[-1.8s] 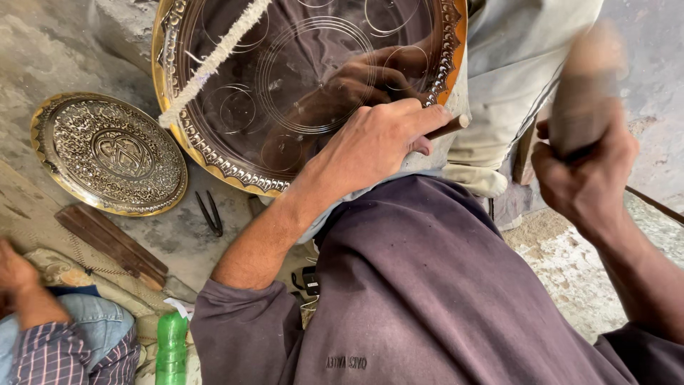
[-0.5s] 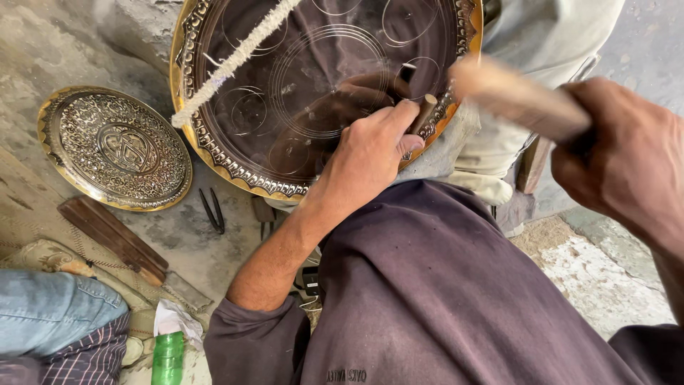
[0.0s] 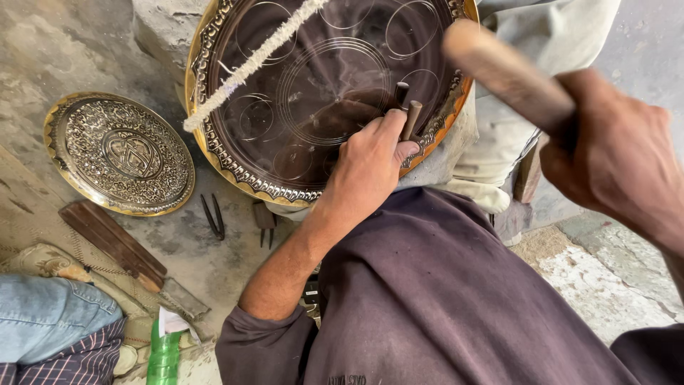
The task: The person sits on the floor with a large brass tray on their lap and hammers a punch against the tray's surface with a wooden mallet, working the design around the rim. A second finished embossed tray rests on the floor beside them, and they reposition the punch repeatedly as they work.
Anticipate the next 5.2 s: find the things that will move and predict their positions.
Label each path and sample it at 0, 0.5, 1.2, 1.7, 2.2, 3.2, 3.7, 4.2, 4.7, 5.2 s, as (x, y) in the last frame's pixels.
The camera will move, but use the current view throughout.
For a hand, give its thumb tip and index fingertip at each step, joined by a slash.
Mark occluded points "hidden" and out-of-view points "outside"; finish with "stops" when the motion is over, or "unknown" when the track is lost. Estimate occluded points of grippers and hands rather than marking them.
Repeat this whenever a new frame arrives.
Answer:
large shiny brass tray with scribed circles: (333, 90) (333, 90) (346, 103) (339, 134) (352, 96) (343, 103) stops
small metal punch: (409, 123) (419, 129) (166, 205) (188, 243) (179, 193) (497, 79) (506, 107) (506, 114) (500, 119) (494, 110)
wooden mallet bar: (529, 94) (518, 115) (490, 141) (479, 127) (540, 26) outside (672, 106) outside (636, 114) outside
left hand: (419, 145)/(404, 125) (419, 152)/(408, 132) (187, 197)/(167, 187) (198, 226)/(185, 221) (196, 183)/(181, 171) (503, 100)/(511, 54) (501, 118)/(525, 87) (491, 122)/(521, 95) (491, 124)/(517, 97) (486, 123)/(506, 92)
right hand: (567, 134)/(563, 99) (560, 149)/(565, 117) (453, 155)/(481, 109) (437, 108)/(452, 111) (488, 15)/outside outside outside outside outside outside/(680, 84)

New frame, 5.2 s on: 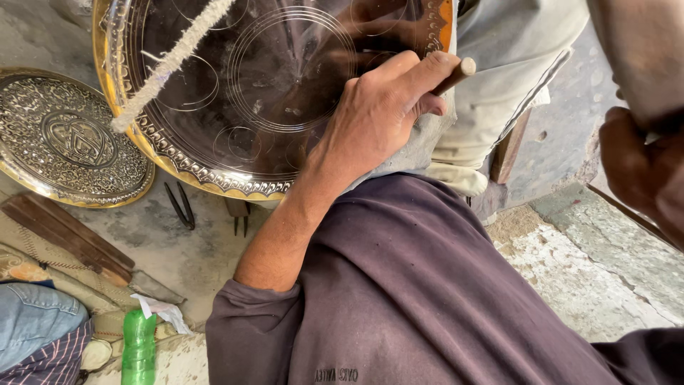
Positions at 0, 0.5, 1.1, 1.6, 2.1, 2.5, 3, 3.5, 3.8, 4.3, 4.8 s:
small metal punch: (449, 81) (435, 80) (406, 71) (398, 78) (411, 85) (448, 140) (440, 141) (436, 134) (380, 107) (372, 108) (388, 104)
wooden mallet bar: (647, 70) (591, 58) (577, 26) (547, 20) (635, 39) (605, 148) (606, 154) (551, 139) (570, 116) (485, 76) (498, 82)
left hand: (442, 96)/(460, 60) (440, 97)/(435, 59) (427, 89)/(405, 60) (420, 94)/(393, 85) (427, 108)/(413, 71) (428, 139)/(455, 127) (425, 148)/(449, 128) (427, 146)/(444, 120) (399, 125)/(378, 105) (393, 121)/(373, 103) (401, 122)/(383, 96)
right hand: (643, 96)/(638, 50) (642, 78)/(628, 34) (635, 65)/(618, 23) (641, 62)/(622, 23) (642, 79)/(624, 43) (593, 153)/(621, 122) (585, 154)/(604, 137) (582, 158)/(591, 132) (577, 141)/(587, 106) (577, 90)/(562, 55) (567, 98)/(553, 61)

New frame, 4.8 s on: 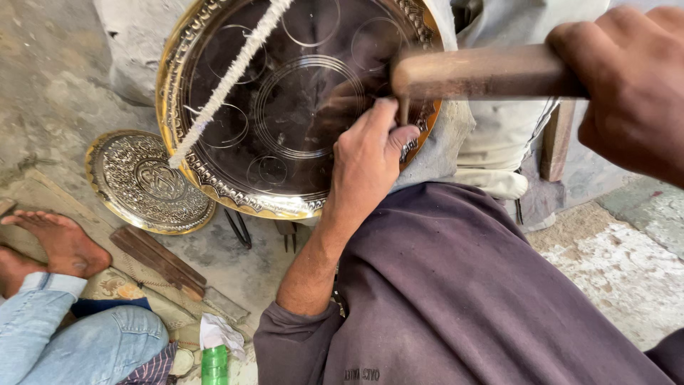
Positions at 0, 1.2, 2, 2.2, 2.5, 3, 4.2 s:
small metal punch: (404, 112) (323, 226) (301, 308) (305, 305) (319, 265) (409, 107) (437, 121)
wooden mallet bar: (518, 73) (675, 132) (551, 150) (559, 153) (565, 141) (615, 78) (570, 76)
left hand: (418, 127)/(399, 105) (344, 226)/(329, 218) (314, 305)/(289, 291) (319, 303)/(286, 287) (337, 260)/(314, 254) (430, 124)/(413, 84) (437, 134)/(446, 99)
right hand: (600, 77)/(575, 42) (616, 160)/(639, 124) (517, 182)/(526, 156) (522, 183)/(530, 158) (524, 172)/(534, 141) (568, 128)/(599, 86) (613, 67)/(601, 45)

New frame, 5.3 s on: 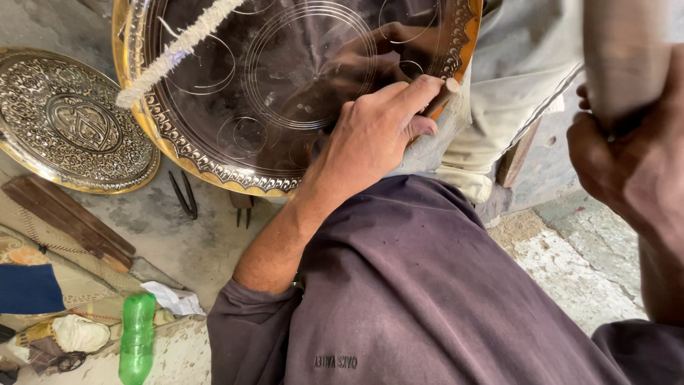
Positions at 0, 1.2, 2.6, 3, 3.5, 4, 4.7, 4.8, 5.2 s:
small metal punch: (438, 103) (422, 105) (436, 166) (429, 163) (416, 147) (395, 123) (380, 116) (379, 118) (373, 143)
wooden mallet bar: (625, 70) (608, 79) (568, 171) (516, 166) (557, 138) (490, 125) (495, 114) (505, 86) (483, 152)
left hand: (438, 121)/(438, 89) (431, 129)/(424, 88) (421, 175)/(435, 155) (419, 174)/(437, 148) (403, 163)/(417, 137) (395, 142)/(390, 112) (387, 139)/(371, 118) (386, 140)/(370, 121) (379, 158)/(366, 134)
right hand: (610, 107)/(606, 75) (593, 126)/(610, 81) (539, 176)/(554, 167) (534, 173)/(541, 163) (512, 166)/(533, 141) (523, 152)/(525, 110) (522, 147)/(523, 98) (527, 145)/(538, 106) (517, 189)/(511, 143)

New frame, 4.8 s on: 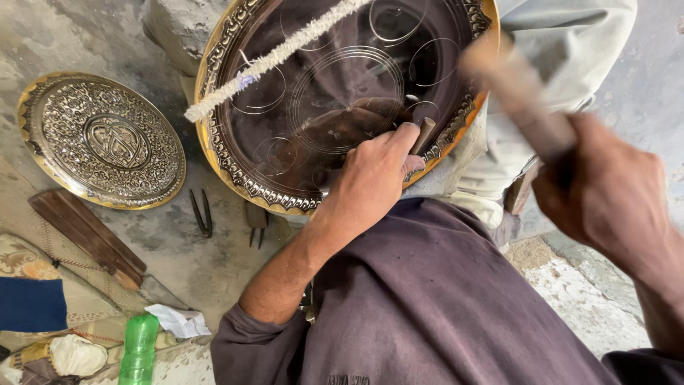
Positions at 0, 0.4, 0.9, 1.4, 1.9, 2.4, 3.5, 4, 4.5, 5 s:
large shiny brass tray with scribed circles: (348, 98) (348, 98) (359, 115) (369, 144) (363, 100) stops
small metal punch: (420, 140) (421, 161) (230, 224) (323, 226) (289, 251) (526, 81) (533, 83) (537, 87) (527, 90) (508, 88)
wooden mallet bar: (534, 115) (518, 174) (522, 135) (504, 29) outside outside outside outside outside outside
left hand: (426, 161)/(412, 143) (425, 176)/(414, 153) (257, 228)/(246, 221) (344, 223)/(332, 218) (314, 239)/(299, 235) (537, 98)/(546, 42) (533, 98)/(557, 61) (529, 107)/(560, 68) (518, 106)/(541, 71) (508, 103)/(520, 69)
right hand: (558, 168)/(565, 134) (551, 208)/(545, 166) (482, 146)/(518, 104) (453, 90)/outside (574, 3)/outside (663, 158)/outside outside outside outside outside

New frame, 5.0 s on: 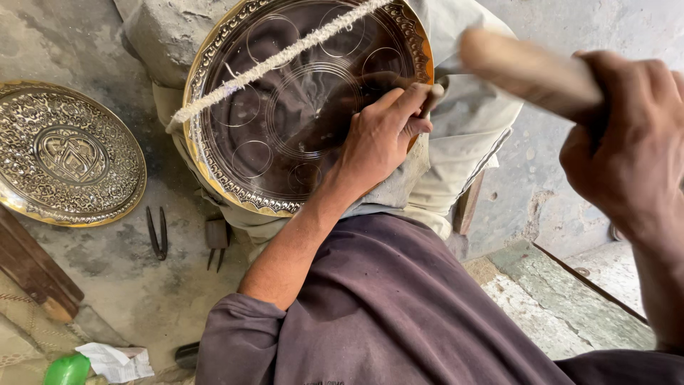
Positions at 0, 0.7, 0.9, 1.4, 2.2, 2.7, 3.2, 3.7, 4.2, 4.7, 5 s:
small metal punch: (427, 106) (410, 104) (406, 106) (406, 105) (436, 143) (438, 147) (429, 145) (424, 135) (414, 127) (406, 124) (396, 127)
wooden mallet bar: (561, 86) (516, 76) (512, 77) (520, 78) (579, 148) (545, 149) (528, 145) (526, 124) (517, 106) (519, 83) (491, 108)
left hand: (429, 118)/(434, 92) (421, 116)/(405, 93) (421, 117)/(400, 103) (424, 122)/(403, 101) (428, 151)/(454, 130) (428, 153)/(447, 134) (418, 151)/(441, 130) (414, 148)/(429, 120) (417, 145)/(419, 116) (415, 142)/(401, 118) (412, 140)/(392, 121)
right hand: (591, 106)/(598, 64) (577, 80)/(561, 39) (572, 84)/(556, 42) (572, 86)/(567, 45) (554, 146)/(568, 130) (553, 144)/(564, 128) (558, 149)/(566, 124) (551, 143)/(553, 107) (543, 126)/(540, 93) (537, 109)/(531, 73) (535, 107)/(521, 77)

